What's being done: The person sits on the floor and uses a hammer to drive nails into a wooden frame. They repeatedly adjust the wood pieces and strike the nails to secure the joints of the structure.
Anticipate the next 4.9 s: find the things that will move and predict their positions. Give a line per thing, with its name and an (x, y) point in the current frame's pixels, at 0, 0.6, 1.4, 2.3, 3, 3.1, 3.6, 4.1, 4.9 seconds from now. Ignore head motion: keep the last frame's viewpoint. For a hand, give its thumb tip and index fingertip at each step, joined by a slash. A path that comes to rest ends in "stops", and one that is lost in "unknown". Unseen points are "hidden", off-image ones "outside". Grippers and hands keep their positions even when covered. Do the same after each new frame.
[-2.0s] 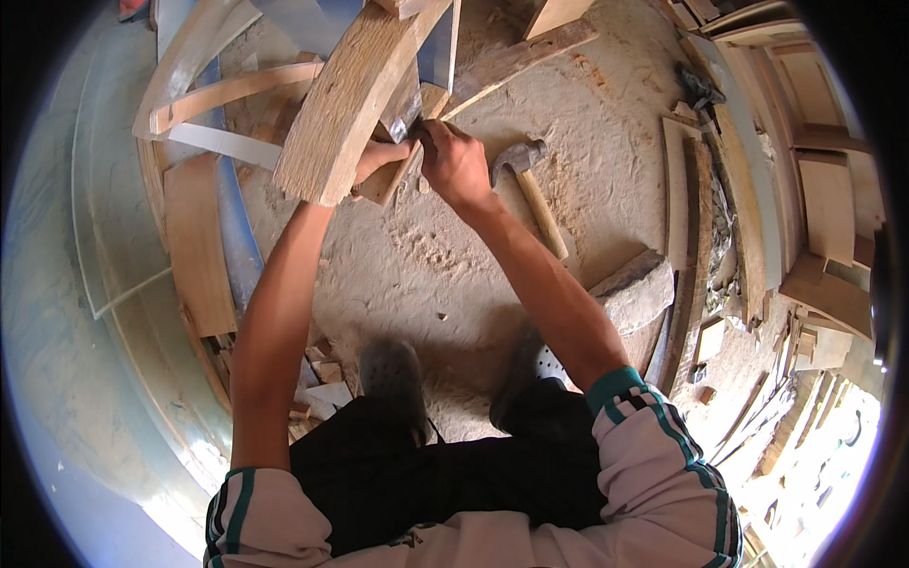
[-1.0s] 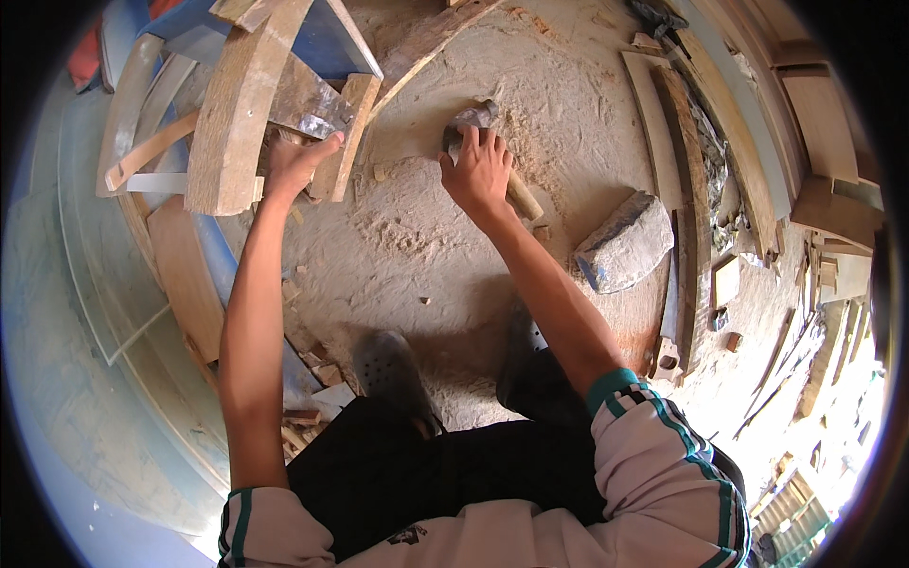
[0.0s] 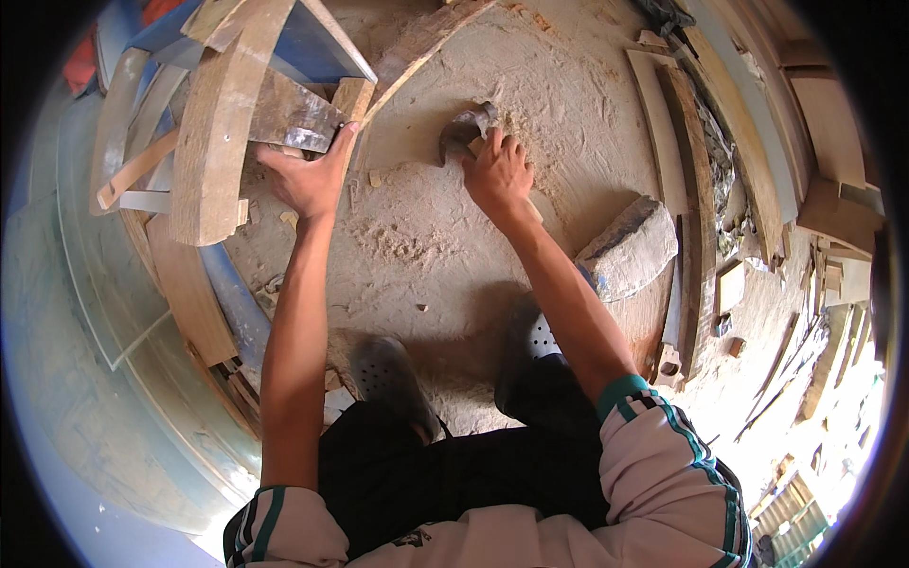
claw hammer with wooden handle: (491, 160) (464, 156) (435, 157) (388, 146) (393, 152) (398, 150) (384, 155) (391, 153) (402, 142)
left hand: (354, 128)/(274, 140) (377, 129)/(283, 131) (362, 130)/(274, 132) (359, 128)/(276, 132) (359, 128)/(279, 132) (358, 129)/(278, 133) (358, 127)/(276, 133) (362, 126)/(279, 134) (360, 136)/(279, 123)
right hand: (466, 160)/(494, 138) (438, 149)/(463, 164) (407, 156)/(433, 171) (376, 152)/(393, 141) (387, 159)/(392, 140) (385, 155)/(391, 136) (374, 146)/(376, 115) (378, 152)/(384, 131) (382, 143)/(399, 147)

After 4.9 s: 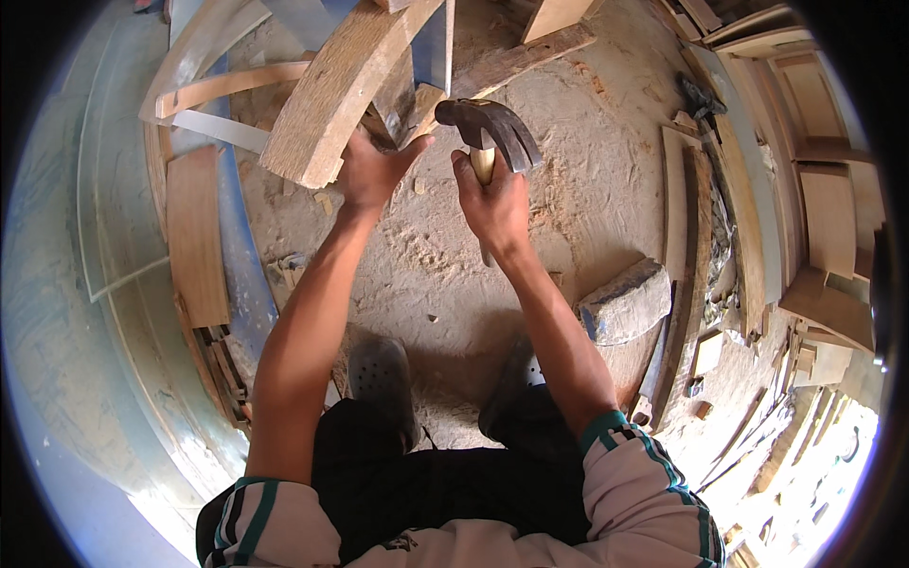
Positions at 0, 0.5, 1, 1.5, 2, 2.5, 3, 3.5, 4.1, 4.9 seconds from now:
claw hammer with wooden handle: (483, 159) (481, 164) (459, 143) (470, 159) (472, 165) (468, 167) (483, 157) (480, 154) (467, 159) (484, 148)
left hand: (433, 142)/(359, 104) (412, 143)/(379, 113) (410, 138)/(374, 126) (421, 137)/(391, 119) (426, 147)/(392, 125) (420, 147)/(393, 120) (421, 146)/(390, 117) (428, 147)/(388, 117) (419, 146)/(393, 118) (402, 139)/(360, 109)
right hand: (458, 155)/(467, 163) (453, 167)/(465, 183) (431, 148)/(441, 134) (440, 161)/(451, 148) (446, 159)/(462, 143) (445, 169)/(459, 145) (457, 160)/(467, 131) (459, 156)/(467, 127) (455, 174)/(460, 152) (466, 156)/(483, 143)

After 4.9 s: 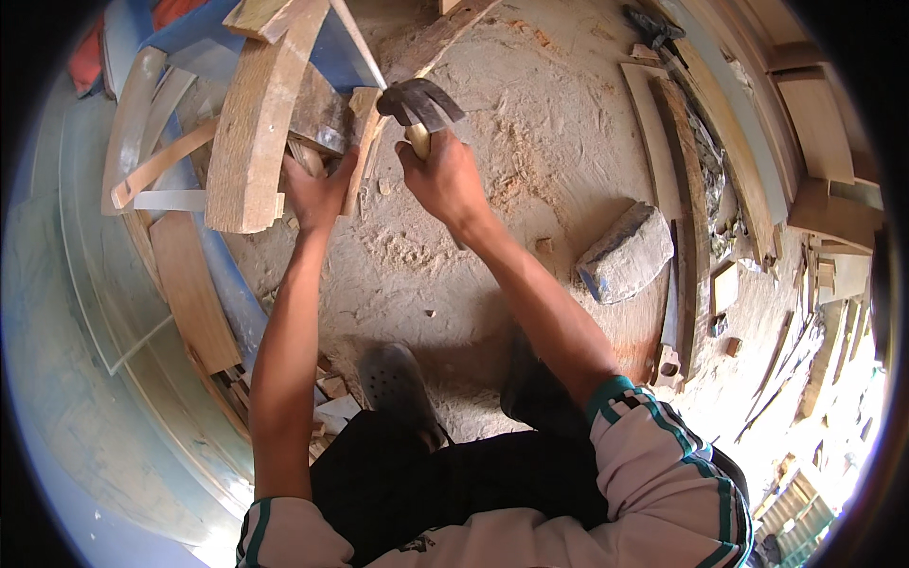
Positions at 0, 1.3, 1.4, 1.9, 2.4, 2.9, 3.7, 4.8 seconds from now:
claw hammer with wooden handle: (419, 136) (488, 184) stops
left hand: (347, 150)/(298, 134) (339, 138)/(330, 142) (342, 139)/(330, 139) (342, 145)/(329, 127) (359, 146)/(342, 135) (358, 159)/(339, 138) (371, 151)/(323, 125) (343, 152)/(282, 144)
right hand: (408, 148)/(422, 130) (357, 139)/(360, 125) (363, 139)/(365, 125) (365, 140)/(369, 133) (416, 138)/(413, 122) (384, 141)/(387, 126) (369, 135)/(373, 136) (391, 148)/(380, 153)

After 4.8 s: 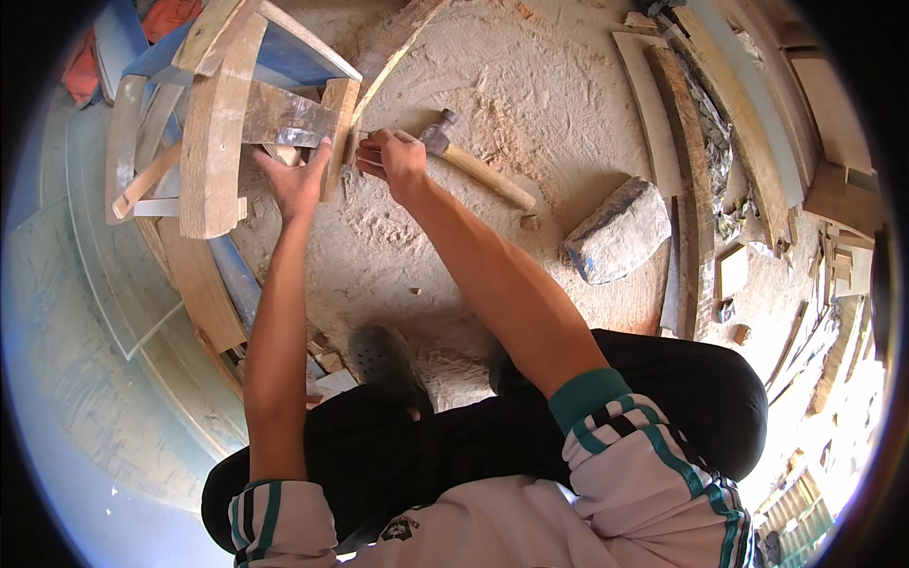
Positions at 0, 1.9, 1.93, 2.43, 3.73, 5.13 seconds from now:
small metal nail: (361, 133) (340, 126) (339, 126) (346, 139) (338, 130) (360, 128)
left hand: (327, 140)/(270, 137) (330, 141)/(322, 139) (329, 141)/(320, 139) (315, 140)/(296, 120) (331, 129)/(302, 102) (343, 137)/(304, 96)
right hand: (374, 132)/(365, 137) (347, 130)/(349, 127) (345, 131)/(348, 127) (355, 140)/(359, 135) (344, 134)/(348, 127) (364, 130)/(367, 127)

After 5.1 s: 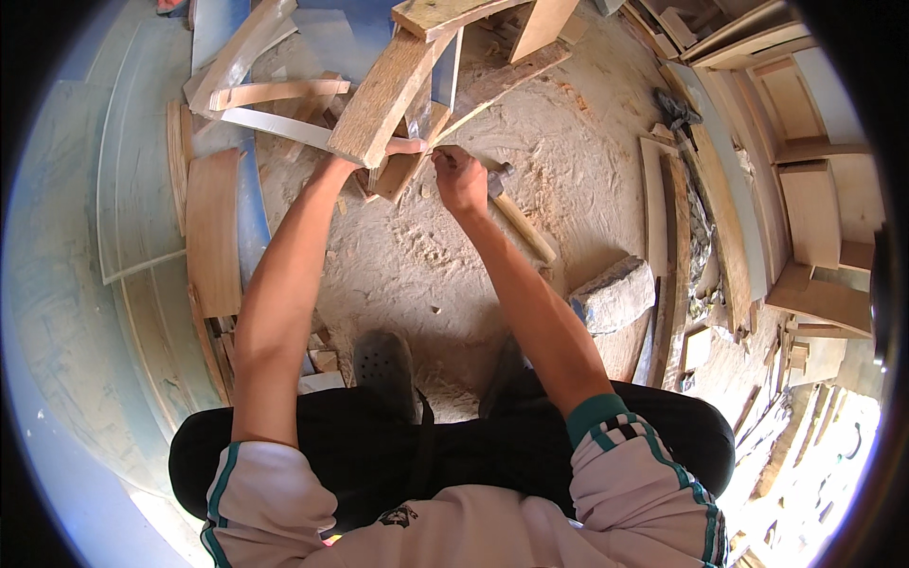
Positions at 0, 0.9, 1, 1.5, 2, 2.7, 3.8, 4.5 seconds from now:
claw hammer with wooden handle: (513, 214) (513, 214) (513, 214) (513, 214) (513, 214) (513, 214) (507, 208) (501, 199)
small metal nail: (433, 151) (424, 154) (426, 154) (407, 158) (409, 158) (403, 161) (404, 157) (412, 156)
left hand: (424, 151)/(392, 104) (431, 150)/(411, 117) (417, 152)/(398, 124) (404, 170)/(398, 161) (407, 165)/(405, 159) (399, 159)/(393, 157) (403, 155)/(398, 152) (410, 155)/(406, 153)
right hand: (438, 153)/(437, 152) (421, 153)/(427, 150) (420, 153)/(425, 149) (415, 163)/(418, 155) (417, 168)/(415, 157) (515, 185)/(515, 181) (504, 206)/(511, 197) (495, 200)/(512, 194)

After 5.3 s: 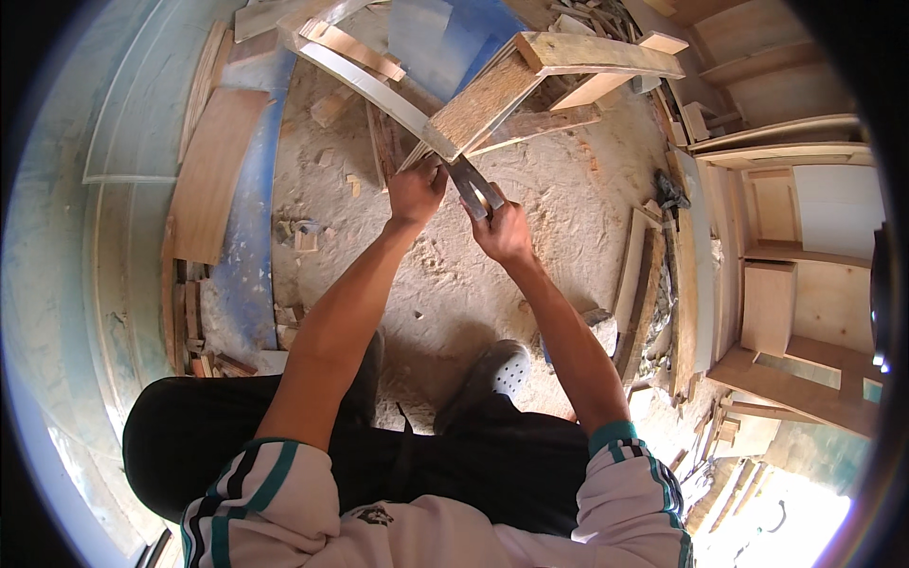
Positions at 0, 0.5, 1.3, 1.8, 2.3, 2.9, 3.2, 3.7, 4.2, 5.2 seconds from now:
claw hammer with wooden handle: (484, 203) (500, 242) stops
small metal nail: (443, 165) (444, 167) (500, 179) hidden hidden hidden hidden hidden hidden hidden
left hand: (442, 171)/(439, 163) (440, 166)/(434, 163) (502, 172)/(491, 173) (477, 164)/(436, 150) (466, 139)/(430, 105) (450, 101)/(408, 92) (453, 101)/(421, 91) (469, 106)/(427, 83) (481, 102)/(435, 80) (493, 103)/(458, 86)
right hand: (467, 203)/(481, 200) (488, 241)/(500, 242) (495, 194)/(499, 182) (506, 192)/(505, 192) (461, 146)/(477, 123) (417, 162)/(446, 132) (417, 164)/(447, 133) (421, 166)/(449, 133) (425, 166)/(449, 140) (423, 169)/(456, 136)

